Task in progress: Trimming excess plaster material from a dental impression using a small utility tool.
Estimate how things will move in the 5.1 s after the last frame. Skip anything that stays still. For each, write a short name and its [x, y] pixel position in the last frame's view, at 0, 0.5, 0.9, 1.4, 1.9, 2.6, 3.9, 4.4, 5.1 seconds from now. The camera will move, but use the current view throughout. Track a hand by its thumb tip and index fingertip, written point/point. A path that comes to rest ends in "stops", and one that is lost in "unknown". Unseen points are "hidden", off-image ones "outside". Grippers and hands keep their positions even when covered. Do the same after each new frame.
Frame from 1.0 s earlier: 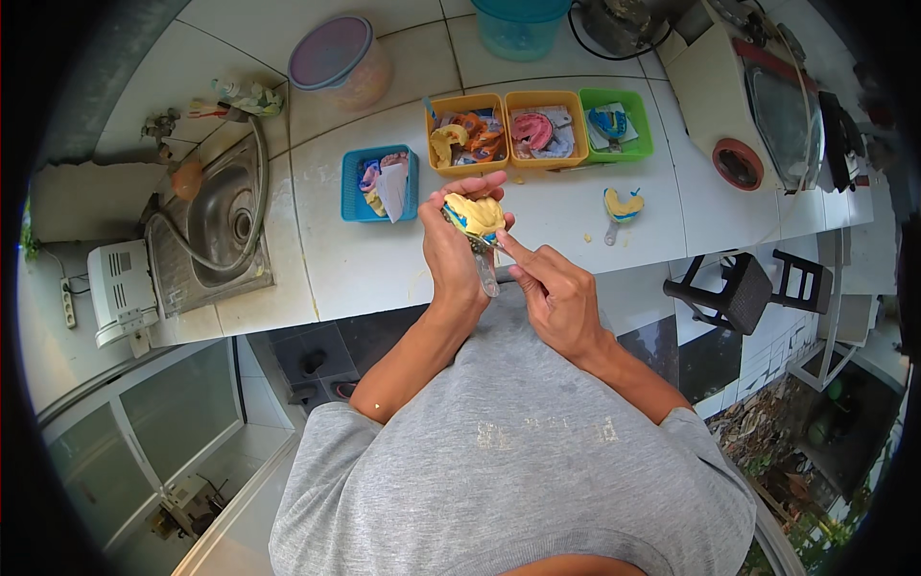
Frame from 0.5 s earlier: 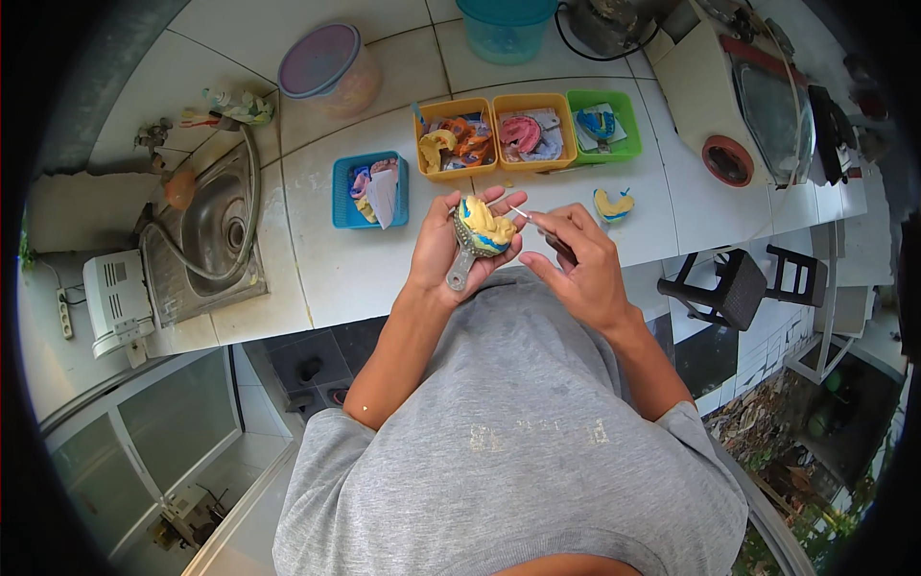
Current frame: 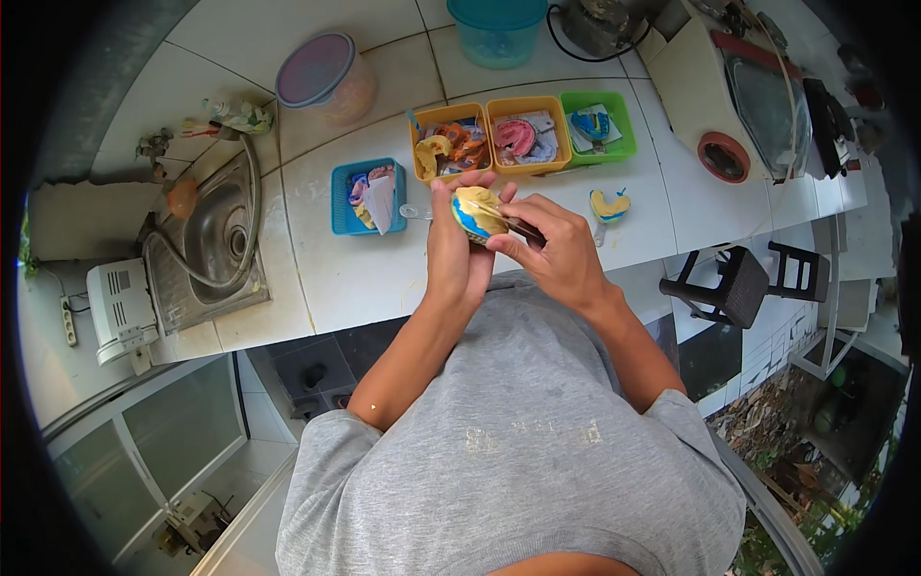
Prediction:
metal dental impression tray with yellow plaster and blue mold: [476, 213] [470, 217] [471, 220] [466, 211] [456, 203] [451, 192] [458, 208] stops
small knife with dark handle: [521, 228] [507, 248] [505, 252] [500, 250] [492, 238] [499, 246] [499, 226] [502, 227] [508, 225]
left hand: [428, 180]/[475, 170] [445, 198]/[473, 187] [451, 199]/[481, 188] [451, 191]/[468, 181] [429, 183]/[447, 171] [406, 172]/[436, 152] [418, 190]/[447, 173] [422, 191]/[451, 173] [405, 181]/[441, 160]
right hand: [491, 242]/[501, 201] [522, 267]/[507, 233] [525, 266]/[503, 236] [519, 271]/[492, 236] [500, 253]/[493, 223] [506, 254]/[488, 242] [495, 235]/[498, 233] [497, 234]/[497, 241] [515, 236]/[517, 227]

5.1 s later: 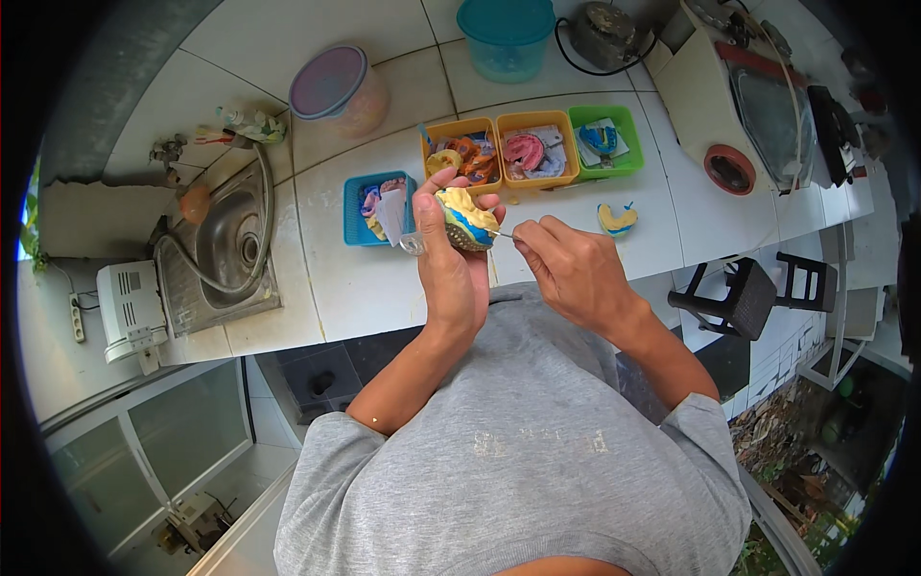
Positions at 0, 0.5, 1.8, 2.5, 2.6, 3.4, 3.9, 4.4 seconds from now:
small knife with dark handle: [515, 238] [500, 233] [509, 261] [476, 252] [477, 254] [538, 219] [521, 233] [537, 259]
left hand: [415, 195]/[450, 174] [415, 203]/[436, 179] [415, 169]/[451, 165] [409, 193]/[451, 185] [411, 194]/[455, 184] [451, 185]/[500, 171] [416, 179]/[467, 164] [452, 193]/[474, 179]
right hand: [521, 248]/[523, 240] [496, 243]/[497, 235] [539, 282]/[509, 248] [512, 283]/[469, 240] [511, 283]/[473, 238] [517, 257]/[512, 206] [483, 250]/[491, 208] [535, 261]/[522, 229]

